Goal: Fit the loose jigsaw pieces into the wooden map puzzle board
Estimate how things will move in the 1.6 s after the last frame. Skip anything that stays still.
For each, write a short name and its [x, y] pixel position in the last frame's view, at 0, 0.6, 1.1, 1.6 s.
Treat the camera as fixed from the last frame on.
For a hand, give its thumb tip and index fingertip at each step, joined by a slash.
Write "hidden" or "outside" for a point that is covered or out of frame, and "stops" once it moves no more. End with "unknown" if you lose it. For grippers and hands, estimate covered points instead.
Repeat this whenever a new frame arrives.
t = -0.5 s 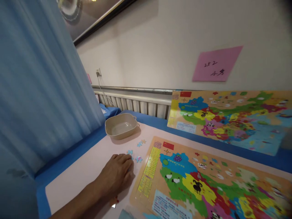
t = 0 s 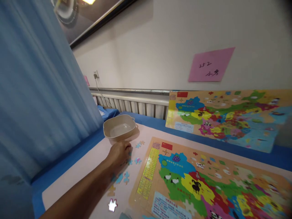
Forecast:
light blue jigsaw piece: [138, 145] [142, 147] outside hidden
left hand: [129, 147]/[130, 151] [140, 147]/[139, 148] outside unknown

